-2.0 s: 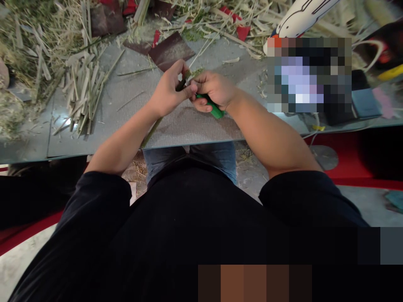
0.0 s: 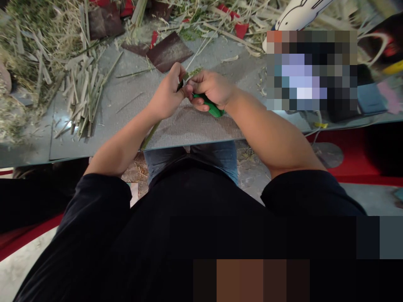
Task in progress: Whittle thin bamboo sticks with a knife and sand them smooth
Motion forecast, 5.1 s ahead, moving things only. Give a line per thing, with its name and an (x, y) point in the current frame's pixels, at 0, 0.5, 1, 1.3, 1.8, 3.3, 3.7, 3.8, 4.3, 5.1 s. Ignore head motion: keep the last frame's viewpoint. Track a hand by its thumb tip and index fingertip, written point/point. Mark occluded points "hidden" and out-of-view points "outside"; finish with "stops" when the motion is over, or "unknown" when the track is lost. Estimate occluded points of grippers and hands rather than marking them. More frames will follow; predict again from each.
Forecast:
right hand: (177, 82)/(191, 93) (177, 83)/(193, 97) (174, 80)/(189, 92) (174, 77)/(190, 91) (176, 82)/(192, 96) (178, 73)/(193, 84) (183, 60)/(193, 88) (179, 74)/(193, 94) (175, 86)/(193, 93) (178, 83)/(196, 96)

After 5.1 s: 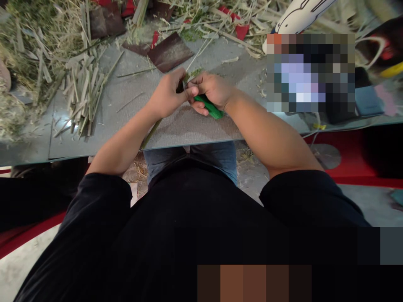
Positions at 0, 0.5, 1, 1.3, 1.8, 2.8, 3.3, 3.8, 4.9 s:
green-handled knife: (207, 103) (202, 100) (207, 103) (207, 102) (204, 100) (206, 103) (204, 101) (206, 104) (207, 89)
left hand: (204, 89)/(179, 88) (201, 84)/(178, 88) (204, 92)/(177, 89) (201, 92)/(177, 88) (200, 86)/(175, 87) (205, 90)/(183, 92) (202, 90)/(179, 91) (203, 92)/(182, 96) (203, 96)/(180, 91)
right hand: (180, 83)/(196, 96) (180, 71)/(192, 91) (179, 82)/(194, 96) (179, 80)/(194, 97) (177, 75)/(192, 94) (175, 85)/(194, 95) (173, 82)/(193, 94) (176, 85)/(192, 97) (189, 57)/(197, 75)

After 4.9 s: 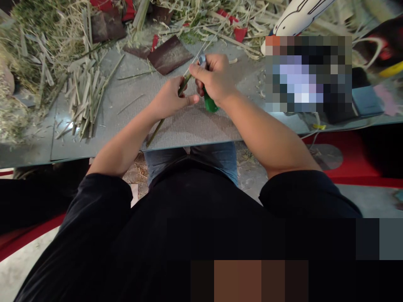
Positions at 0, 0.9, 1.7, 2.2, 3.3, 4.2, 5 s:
green-handled knife: (207, 91) (204, 103) (204, 99) (205, 102) (205, 103) (203, 99) (205, 102)
left hand: (202, 98)/(180, 93) (202, 87)/(181, 94) (201, 84)/(177, 89) (199, 87)/(177, 92) (202, 93)/(181, 96) (198, 82)/(179, 93) (194, 91)/(179, 96)
right hand: (188, 60)/(196, 77) (176, 83)/(191, 95) (182, 69)/(193, 94) (178, 81)/(192, 97) (180, 79)/(194, 98) (181, 67)/(191, 90) (177, 81)/(191, 95)

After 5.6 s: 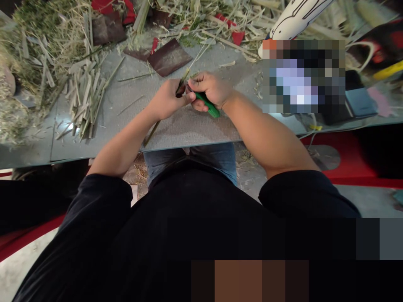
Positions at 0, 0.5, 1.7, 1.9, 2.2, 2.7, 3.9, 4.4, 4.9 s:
green-handled knife: (205, 101) (204, 103) (204, 98) (205, 103) (204, 104) (205, 88) (204, 102) (205, 103) (200, 103)
left hand: (200, 95)/(178, 97) (204, 90)/(185, 99) (203, 86)/(181, 92) (204, 90)/(182, 95) (201, 90)/(180, 96) (190, 76)/(175, 88) (202, 91)/(177, 89) (201, 90)/(176, 92) (196, 87)/(173, 90)
right hand: (180, 75)/(191, 93) (178, 84)/(192, 99) (188, 76)/(196, 95) (184, 81)/(195, 99) (183, 83)/(193, 99) (200, 48)/(194, 78) (184, 91)/(192, 99) (183, 89)/(193, 98) (182, 88)/(191, 96)

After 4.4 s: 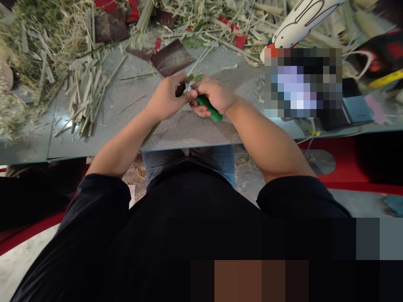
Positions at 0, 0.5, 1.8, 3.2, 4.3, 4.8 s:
left hand: (203, 91)/(178, 92) (198, 87)/(175, 89) (204, 90)/(183, 85) (196, 89)/(179, 85) stops

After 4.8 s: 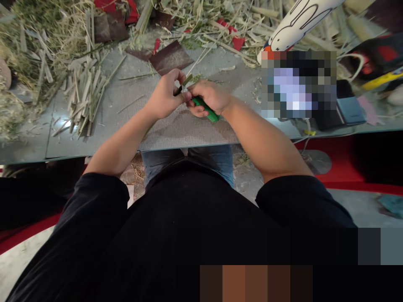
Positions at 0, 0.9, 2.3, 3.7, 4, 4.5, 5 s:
green-handled knife: (202, 105) (201, 102) (205, 90) (205, 104) (206, 105) (203, 105) (202, 103)
thin bamboo stick: (177, 91) (179, 89) (175, 88) (173, 101) (178, 94) (178, 90) (179, 88)
left hand: (196, 94)/(179, 88) (190, 90)/(177, 86) (188, 83)/(177, 83) (191, 77)/(183, 90) (195, 97)/(181, 91) (195, 94)/(180, 91) (193, 90)/(179, 89)
right hand: (183, 93)/(192, 101) (182, 86)/(192, 98) (194, 70)/(196, 82) (181, 83)/(193, 103) (183, 78)/(192, 102) (177, 82)/(192, 97) (177, 80)/(190, 98)

